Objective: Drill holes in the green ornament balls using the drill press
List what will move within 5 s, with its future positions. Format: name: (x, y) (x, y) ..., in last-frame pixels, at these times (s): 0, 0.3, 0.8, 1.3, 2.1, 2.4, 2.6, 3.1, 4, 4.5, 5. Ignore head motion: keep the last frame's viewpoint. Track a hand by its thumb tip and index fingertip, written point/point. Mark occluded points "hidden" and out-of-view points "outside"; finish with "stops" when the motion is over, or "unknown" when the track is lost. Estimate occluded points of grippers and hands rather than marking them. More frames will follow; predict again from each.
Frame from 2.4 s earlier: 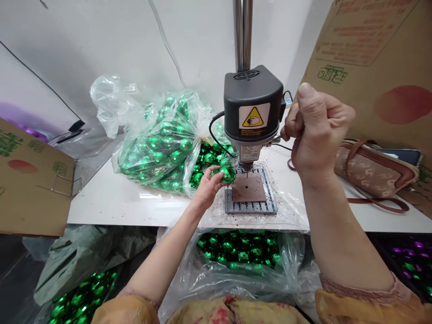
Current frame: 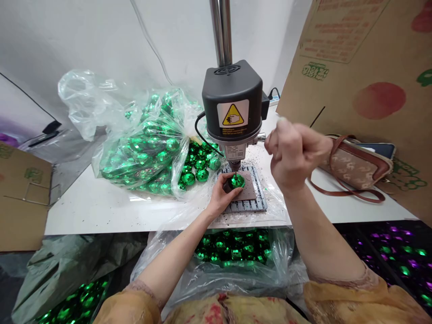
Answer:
green faceted ornament ball: (237, 182) (239, 238) hidden hidden hidden hidden hidden hidden hidden hidden hidden
green faceted ornament ball: (202, 176) (202, 176) (205, 174) (227, 183) (237, 183) (237, 182) (237, 182) (238, 182) hidden hidden hidden
green faceted ornament ball: hidden hidden hidden (205, 170) (205, 170) (205, 170) (205, 170) (205, 170) (200, 165) (232, 178) (238, 181)
left hand: (243, 187)/(234, 175) (247, 247)/(245, 233) (207, 179)/(208, 171) (228, 182)/(223, 176) (242, 189)/(235, 174) (243, 189)/(235, 174) (243, 189)/(235, 175) (243, 188)/(234, 174) (206, 162)/(202, 157) (232, 179)/(227, 171) (242, 187)/(234, 174)
right hand: (278, 122)/(280, 157) (279, 89)/(282, 133) (279, 91)/(279, 135) (286, 89)/(281, 136) (282, 101)/(281, 143) (283, 131)/(284, 162) (280, 140)/(285, 166) (278, 114)/(279, 152) (278, 91)/(281, 131) (283, 91)/(283, 133) (285, 88)/(283, 132)

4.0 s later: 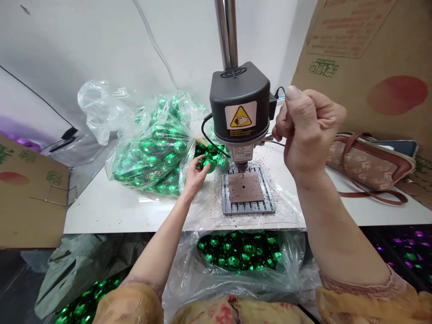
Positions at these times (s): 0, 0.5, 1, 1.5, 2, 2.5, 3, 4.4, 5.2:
green faceted ornament ball: (207, 166) (239, 178) (246, 181) (245, 182) (245, 182) (245, 182) (236, 263) hidden hidden
left hand: (213, 163)/(209, 158) (240, 179)/(234, 171) (249, 187)/(241, 175) (249, 188)/(242, 175) (250, 188)/(242, 176) (250, 187)/(242, 175) (236, 241)/(237, 227) (249, 187)/(242, 176) (251, 189)/(241, 175)
right hand: (288, 90)/(290, 130) (293, 89)/(292, 132) (295, 87)/(293, 131) (290, 133)/(296, 161) (283, 150)/(296, 172) (285, 135)/(291, 165) (292, 92)/(293, 132) (300, 92)/(289, 130) (288, 139)/(302, 165)

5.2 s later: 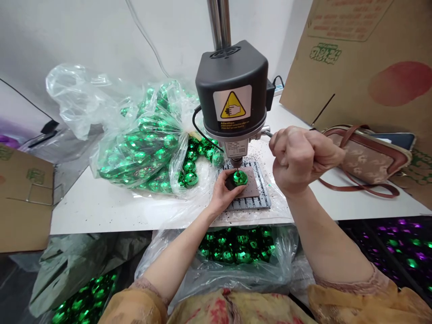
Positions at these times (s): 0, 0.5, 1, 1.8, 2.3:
green faceted ornament ball: (191, 179) (191, 179) (191, 179) (195, 175) (229, 176)
left hand: (245, 185)/(236, 171) (245, 185)/(236, 172) (245, 184)/(236, 171) (203, 177)/(200, 170) (230, 175)/(223, 168)
right hand: (286, 133)/(300, 162) (278, 150)/(295, 173) (287, 111)/(292, 150) (288, 73)/(290, 124) (298, 78)/(293, 123)

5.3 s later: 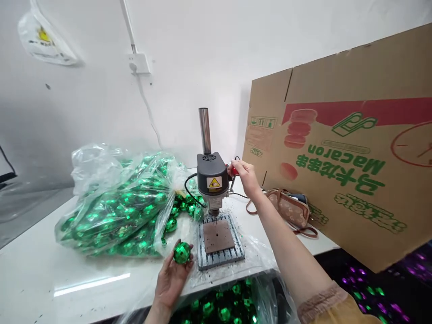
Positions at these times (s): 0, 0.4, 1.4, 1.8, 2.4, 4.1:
green faceted ornament ball: (182, 253) (183, 254) (184, 253) (185, 253) (188, 255) (195, 248)
right hand: (232, 157)/(228, 171) (232, 159)/(229, 158) (232, 171)/(230, 168) (294, 264)/(290, 264) (247, 278)/(241, 276) unknown

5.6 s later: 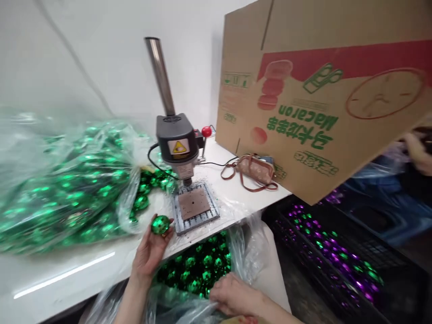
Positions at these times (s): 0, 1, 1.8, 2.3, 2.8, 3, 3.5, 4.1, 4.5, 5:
green faceted ornament ball: (161, 225) (167, 225) (174, 210) (186, 200) (192, 200) (195, 200) (196, 201) (196, 201) (190, 199) (194, 199)
drill press lever with red knob: (206, 136) (206, 136) (208, 140) (207, 142) (206, 145) (205, 147) (206, 153) (205, 161) (203, 145) (204, 143)
left hand: (154, 224)/(157, 212) (158, 223)/(160, 213) (166, 204)/(173, 204) (188, 200)/(182, 195) (198, 203)/(190, 194) (201, 203)/(193, 194) (201, 205)/(194, 194) (201, 205)/(194, 194) (197, 203)/(190, 194) (199, 202)/(192, 192)
right hand: (219, 307)/(219, 304) (220, 254)/(219, 249) (205, 120)/(208, 120) unknown

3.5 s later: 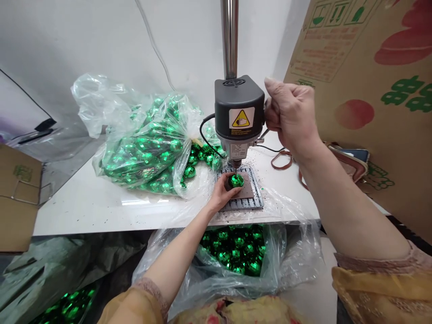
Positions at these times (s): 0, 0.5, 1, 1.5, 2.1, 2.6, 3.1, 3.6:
drill press lever with red knob: (269, 128) (269, 139) (262, 120) (261, 117) (268, 114) (260, 113) (258, 112) (263, 115)
right hand: (264, 79)/(277, 110) (274, 103)/(278, 142) (274, 59)/(276, 105) (274, 44)/(270, 96) (277, 83)/(269, 84) (274, 114)/(268, 113) (274, 107)/(265, 106) (276, 107)/(268, 100)

